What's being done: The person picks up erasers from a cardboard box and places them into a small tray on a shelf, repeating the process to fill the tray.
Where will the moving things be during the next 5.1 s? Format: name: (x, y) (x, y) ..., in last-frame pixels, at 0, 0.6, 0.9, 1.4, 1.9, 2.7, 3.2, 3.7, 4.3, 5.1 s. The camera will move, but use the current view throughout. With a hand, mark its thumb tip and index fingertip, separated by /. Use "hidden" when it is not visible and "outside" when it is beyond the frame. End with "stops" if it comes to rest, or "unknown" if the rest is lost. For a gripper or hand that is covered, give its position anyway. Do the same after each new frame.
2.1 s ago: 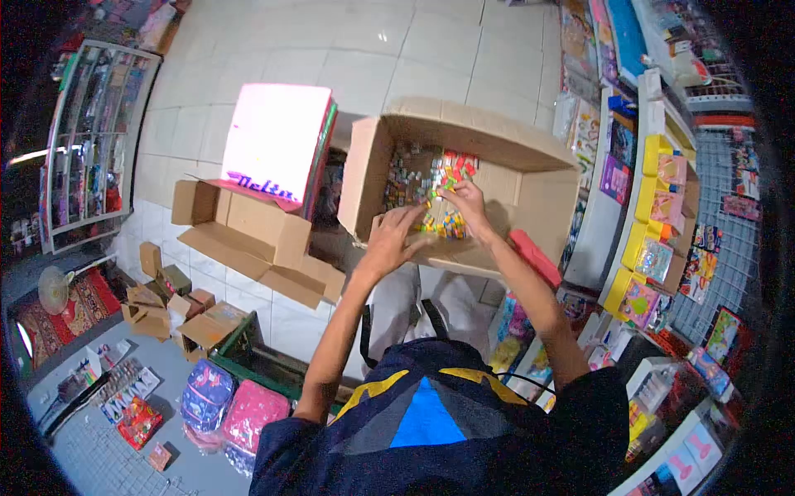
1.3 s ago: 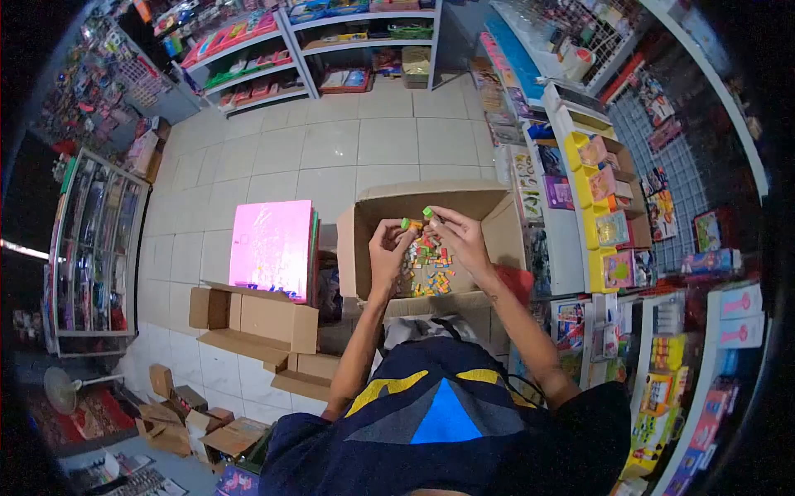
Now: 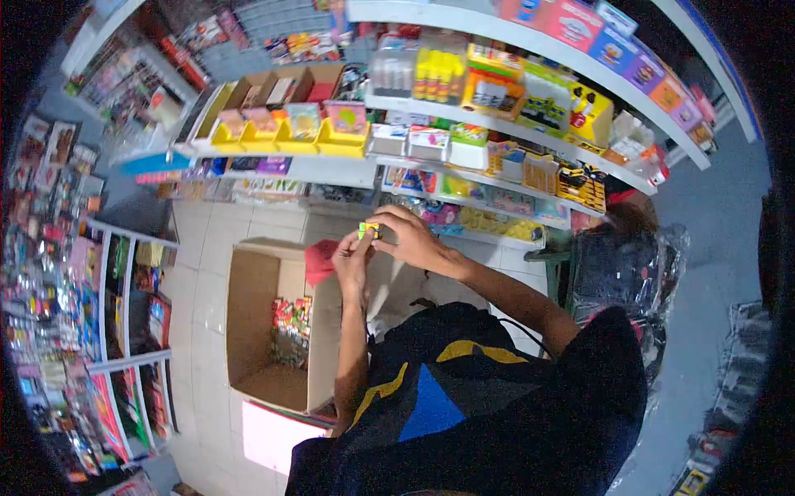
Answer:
small bunch of colorful erasers: (369, 231) (516, 172) (508, 167) (503, 170) (497, 174) hidden hidden hidden hidden hidden
left hand: (369, 234)/(369, 232) (457, 209)/(452, 210) (412, 243)/(411, 246) (415, 245)/(411, 249) (416, 246)/(413, 251) (417, 253)/(413, 255) (416, 257)/(414, 258) (413, 253)/(410, 257) (409, 262)/(407, 265) (341, 333)/(312, 337)
right hand: (378, 243)/(371, 220) (514, 178)/(518, 161) (505, 176)/(505, 161) (499, 179)/(501, 168) (494, 178)/(497, 175) (493, 169)/(500, 163) (497, 177)/(508, 159) (494, 179)/(503, 170) (495, 173)/(499, 165) (408, 265)/(400, 260)

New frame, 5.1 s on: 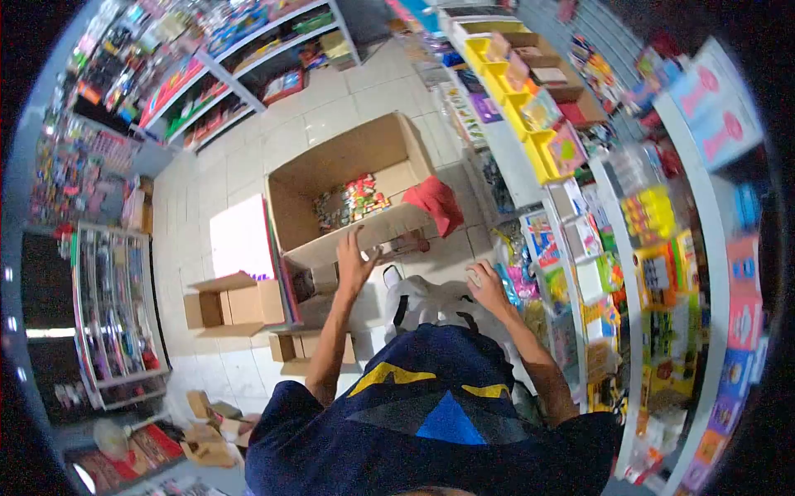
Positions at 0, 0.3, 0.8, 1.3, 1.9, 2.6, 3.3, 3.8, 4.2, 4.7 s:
small bunch of colorful erasers: hidden hidden hidden hidden hidden hidden hidden (322, 194) (289, 168) (328, 170)
left hand: (379, 249)/(360, 226) (330, 254)/(319, 231) (323, 241)/(320, 244) (318, 240)/(326, 235) (316, 236)/(323, 232) (316, 237)/(323, 234) (316, 238)/(323, 233) (302, 203)/(298, 200) (285, 177)/(287, 173) (322, 173)/(326, 171)
right hand: (471, 279)/(472, 270) (405, 211)/(404, 205) (388, 196)/(385, 194) (381, 232)/(380, 231) (371, 234)/(365, 231) (375, 232)/(369, 225) (357, 228)/(357, 219) (322, 200)/(323, 191) (293, 176)/(290, 161) (328, 184)/(332, 165)

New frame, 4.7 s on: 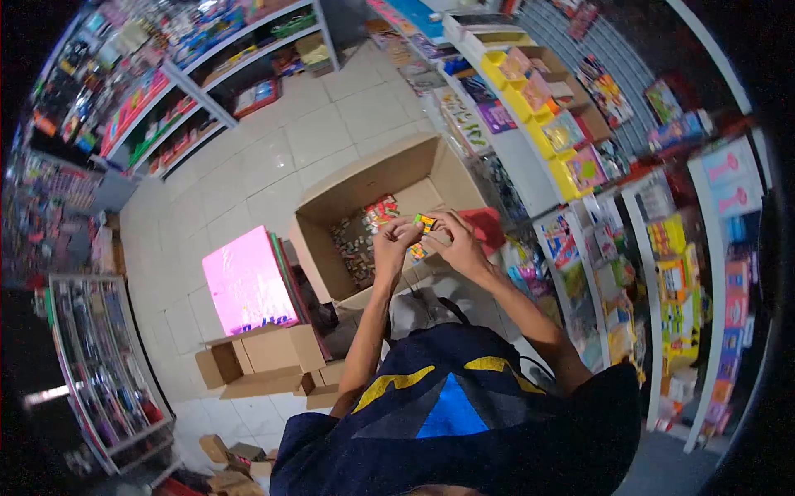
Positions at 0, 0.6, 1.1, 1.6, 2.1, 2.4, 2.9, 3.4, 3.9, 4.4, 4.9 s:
small bunch of colorful erasers: (424, 222) (530, 272) (612, 327) (617, 317) (613, 315) hidden hidden hidden hidden hidden hidden
left hand: (417, 225)/(416, 220) (527, 272)/(525, 264) (514, 295)/(509, 291) (511, 325)/(503, 316) (522, 333)/(519, 318) (511, 332)/(508, 319) (471, 324)/(463, 306) (391, 319)/(375, 297) (373, 302)/(365, 286) (370, 290)/(372, 281) (375, 289)/(366, 292)
right hand: (429, 239)/(431, 216) (527, 288)/(537, 272) (606, 328)/(610, 325) (615, 319)/(622, 315) (615, 314)/(619, 314) (621, 319)/(631, 316) (560, 307)/(563, 300) (482, 259)/(481, 252) (452, 236)/(451, 232) (446, 235)/(447, 234) (430, 227)/(432, 227)

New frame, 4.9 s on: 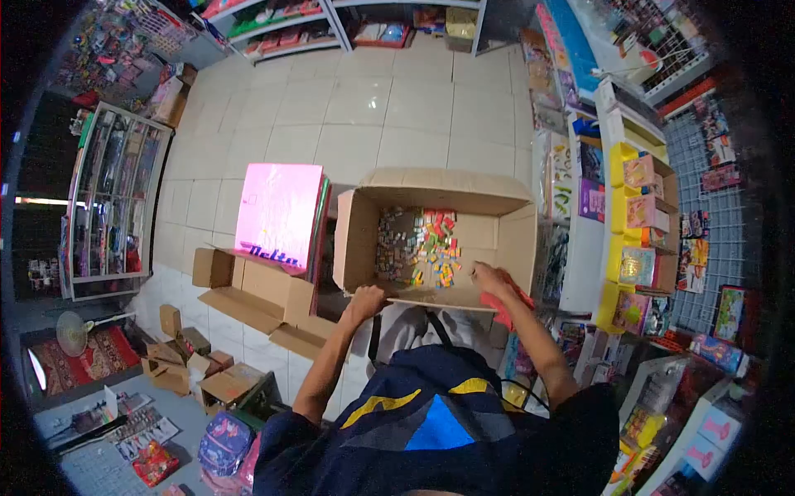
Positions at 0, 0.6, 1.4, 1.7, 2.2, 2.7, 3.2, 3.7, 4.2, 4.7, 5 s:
left hand: (388, 303)/(379, 300) (382, 296)/(394, 291) (379, 295)/(393, 290) (378, 297)/(392, 294) (377, 298)/(387, 296) (377, 297)/(388, 294) (378, 293)/(388, 291) (377, 297)/(383, 295) (379, 301)/(379, 303) (378, 300)/(378, 301) (379, 294)/(385, 295)
right hand: (471, 274)/(473, 274) (453, 267)/(454, 270) (443, 270)/(449, 268) (440, 267)/(448, 266) (412, 272)/(417, 270) (415, 275)/(415, 271) (404, 270)/(407, 271) (407, 267)/(405, 259) (400, 273)/(403, 267) stops

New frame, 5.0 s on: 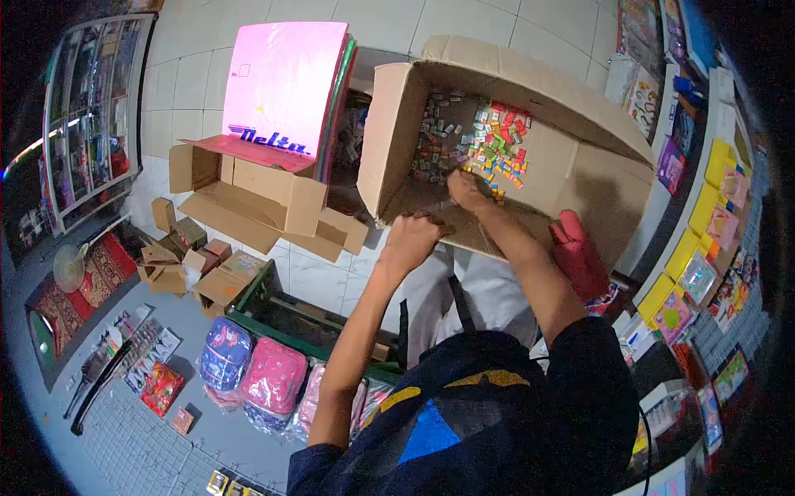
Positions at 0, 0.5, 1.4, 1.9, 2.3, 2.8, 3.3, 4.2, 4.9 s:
small bunch of colorful erasers: hidden (485, 192) (550, 321) (543, 394) (539, 412) (536, 434) (556, 412) hidden hidden
left hand: (431, 233)/(438, 234) (467, 234)/(458, 199) (541, 314)/(548, 303) (534, 392)/(540, 383) (539, 417)/(546, 408) (536, 436)/(543, 427) (540, 393)/(543, 377) (491, 329)/(493, 322) (469, 350)/(469, 339)
right hand: (452, 178)/(455, 176) (480, 199)/(482, 190) (553, 339)/(564, 325) (540, 405)/(546, 398) (529, 415)/(534, 411) (529, 436)/(537, 437) (554, 408)/(561, 411) (559, 394)/(561, 399) (520, 370)/(524, 367)

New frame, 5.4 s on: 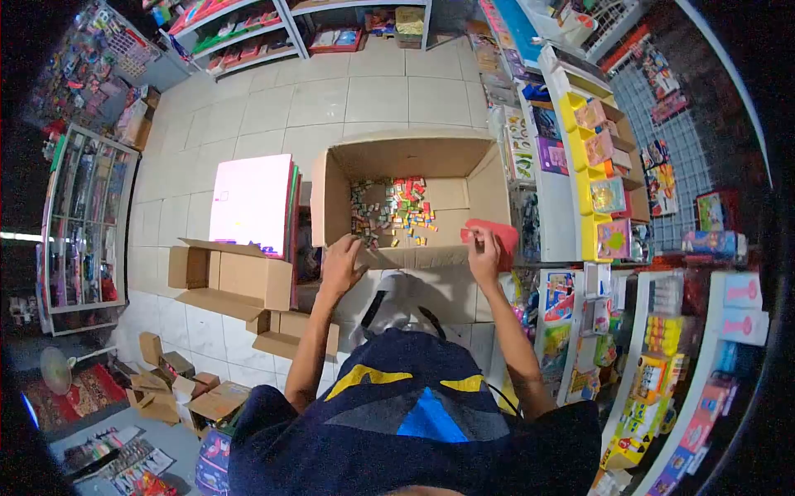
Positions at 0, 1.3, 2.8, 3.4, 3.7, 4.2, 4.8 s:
left hand: (365, 265)/(362, 241) (361, 251)/(368, 244) (356, 250)/(366, 245) (359, 244)/(368, 239) (360, 249)/(369, 244) (377, 207)/(364, 199) (394, 193)/(397, 190)
right hand: (474, 235)/(475, 230) (408, 217)/(414, 198) (389, 248)/(395, 241) (386, 244)/(394, 242) (381, 242)/(393, 231) (394, 203)/(396, 182) (401, 199)/(396, 176)

